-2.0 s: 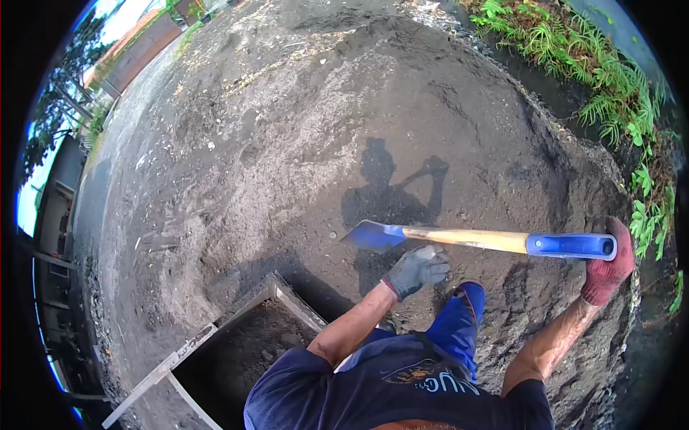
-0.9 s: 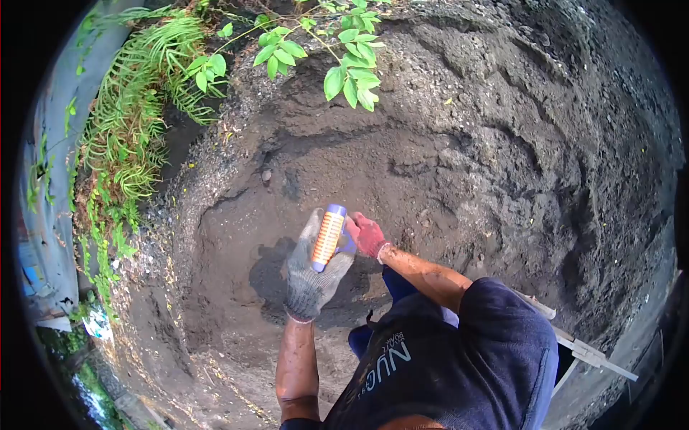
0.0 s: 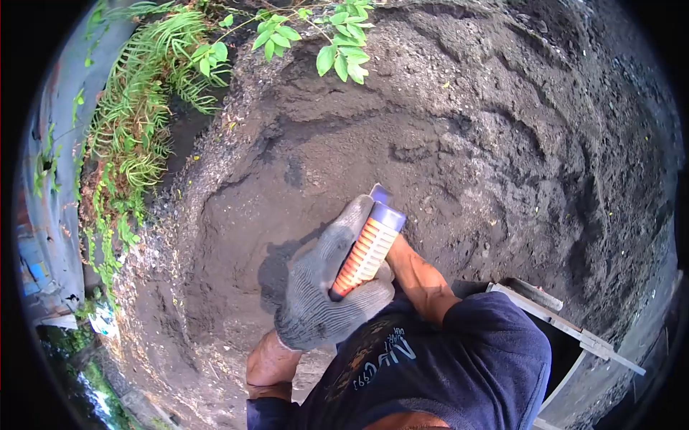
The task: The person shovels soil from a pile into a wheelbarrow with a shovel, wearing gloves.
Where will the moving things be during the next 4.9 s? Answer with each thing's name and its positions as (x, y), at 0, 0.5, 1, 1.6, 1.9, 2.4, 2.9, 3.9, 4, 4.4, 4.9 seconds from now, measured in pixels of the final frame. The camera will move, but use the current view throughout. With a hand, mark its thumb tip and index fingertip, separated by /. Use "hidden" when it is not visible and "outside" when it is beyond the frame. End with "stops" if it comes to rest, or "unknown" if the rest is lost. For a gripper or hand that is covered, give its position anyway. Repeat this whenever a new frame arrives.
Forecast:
blue shovel with wooden shaft: (368, 249) (353, 264) (303, 193) (324, 215) (343, 249) (435, 317) (397, 273) (318, 193) (322, 197) (340, 245) (372, 263)
left hand: (386, 296)/(356, 219) (312, 382)/(307, 380) (287, 322)/(287, 328) (308, 324)/(309, 330) (293, 344)/(292, 346) (311, 304)/(311, 303) (277, 326)/(274, 323) (298, 301)/(298, 297) (303, 304)/(303, 302) (312, 346)/(311, 349) (326, 351)/(325, 353)
right hand: (373, 199)/(365, 205) (347, 240)/(347, 242) (298, 159)/(303, 163) (319, 177)/(323, 179) (346, 213)/(348, 216) (475, 304)/(468, 302) (422, 251)/(417, 251) (316, 158)/(321, 159) (320, 162)/(325, 163) (337, 214)/(342, 218) (374, 230)/(381, 234)

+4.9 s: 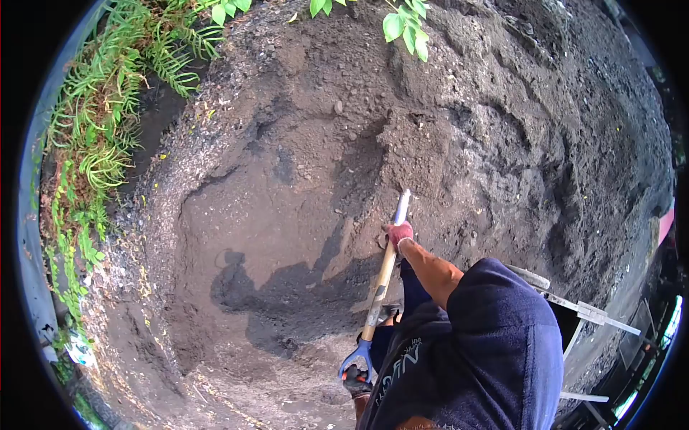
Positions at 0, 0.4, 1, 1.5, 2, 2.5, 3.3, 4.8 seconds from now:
blue shovel with wooden shaft: (389, 261) (365, 211) (358, 194) (359, 198) (349, 215) (345, 238) (371, 232) (322, 346)
left hand: (350, 364)/(349, 367) (339, 332)/(338, 334) (328, 321)/(325, 325) (329, 322)/(326, 325) (327, 322)/(329, 322) (328, 329)/(331, 330) (329, 350)/(328, 353) (329, 413)/(329, 413)
right hand: (385, 226)/(391, 229) (361, 175)/(366, 178) (380, 60)/(390, 45) (416, 71)/(418, 73) (281, 166)/(275, 151) (292, 225)/(286, 211) (370, 183)/(371, 188) (314, 306)/(317, 309)

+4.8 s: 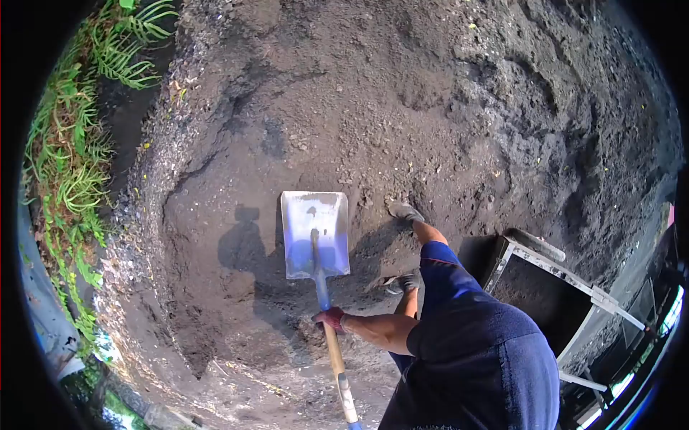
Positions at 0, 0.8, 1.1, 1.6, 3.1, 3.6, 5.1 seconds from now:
blue shovel with wooden shaft: (332, 339) (374, 210) (455, 247) (439, 259) (359, 234) (431, 264) (337, 190)
left hand: (342, 403)/(342, 403) (310, 337)/(308, 339) (320, 297)/(314, 293) (335, 347)/(331, 343) (355, 352)/(356, 356) (318, 333)/(315, 333) (336, 316)/(335, 322)
right hand: (320, 299)/(323, 303) (374, 171)/(376, 174) (494, 212)/(486, 215) (465, 212)/(459, 219) (343, 190)/(346, 191) (453, 226)/(450, 228) (323, 149)/(328, 149)

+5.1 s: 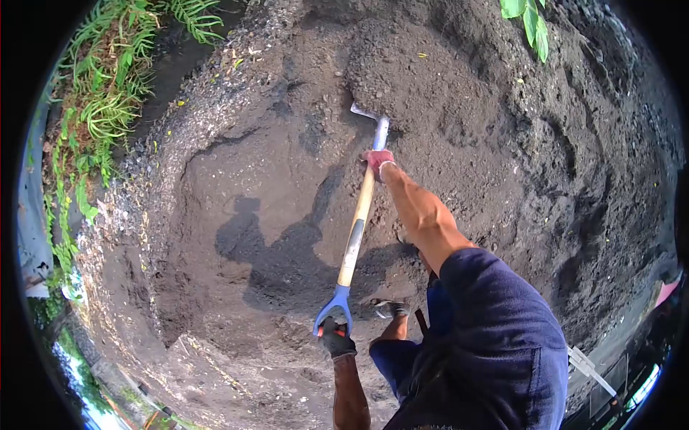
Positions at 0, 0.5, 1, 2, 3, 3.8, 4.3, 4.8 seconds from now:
blue shovel with wooden shaft: (365, 199) (402, 240) (492, 322) (372, 219) (487, 310) (438, 234) (591, 297) (616, 325)
left hand: (330, 321)/(328, 326) (315, 341)/(312, 341) (408, 329)/(405, 311) (316, 324)/(315, 325) (355, 339)/(343, 319) outside outside (622, 373)/(633, 378)
right hand: (360, 157)/(364, 159) (414, 199)/(415, 203) (541, 305)/(531, 303) (376, 177)/(378, 179) (524, 277)/(516, 278) (403, 215)/(401, 208) (500, 384)/(523, 366) (571, 318)/(575, 309)

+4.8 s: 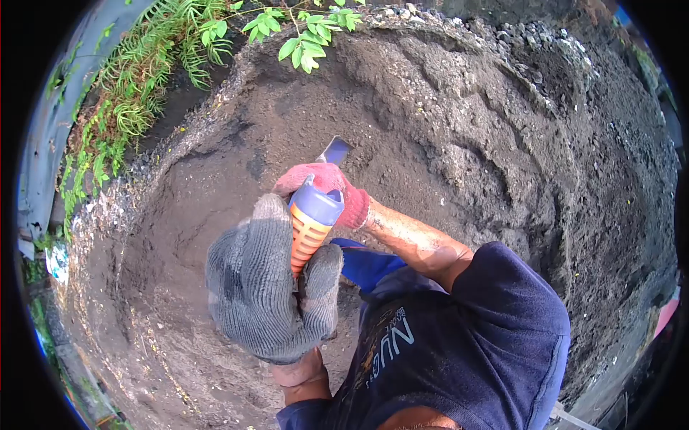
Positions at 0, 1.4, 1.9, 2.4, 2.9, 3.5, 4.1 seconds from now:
blue shovel with wooden shaft: (315, 199) (447, 183) (441, 191) (460, 226) (440, 217) (444, 235) (476, 234)
left hand: (314, 247)/(277, 213) (393, 164)/(402, 166) (414, 173)/(414, 176) (467, 216)/(462, 218) (445, 207)/(444, 211) (428, 213)/(430, 217) (472, 218)/(474, 223)
right hand: (293, 212)/(278, 192) (592, 214)/(561, 165) (541, 221)/(539, 199) (565, 259)/(562, 245) (546, 253)/(545, 239) (544, 272)/(538, 266) (586, 256)/(578, 267)

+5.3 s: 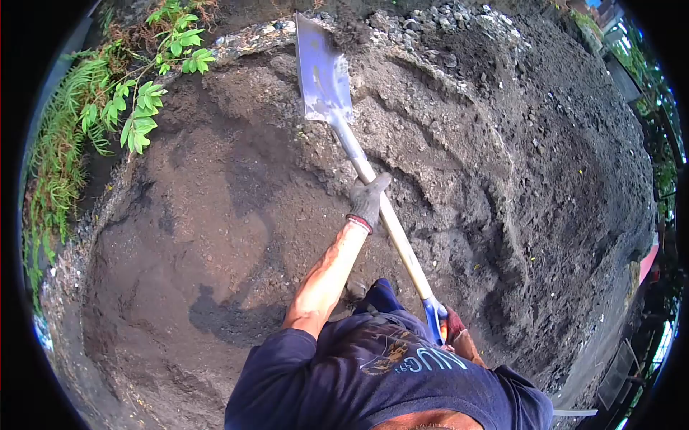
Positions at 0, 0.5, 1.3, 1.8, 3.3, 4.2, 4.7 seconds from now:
blue shovel with wooden shaft: (377, 193) (334, 281) (331, 286) (303, 295) (310, 290) (317, 249) (322, 232)
left hand: (385, 182)/(378, 185) (322, 263)/(326, 268) (327, 275)/(332, 277) (293, 287)/(296, 286) (305, 279)/(310, 281) (325, 245)/(322, 247) (327, 222)/(330, 228)
right hand: (445, 304)/(439, 316) (469, 278)/(464, 282) (429, 256)/(433, 265) (387, 254)/(390, 264) (380, 241)/(385, 249) (451, 294)/(439, 307) (462, 292)/(451, 305)

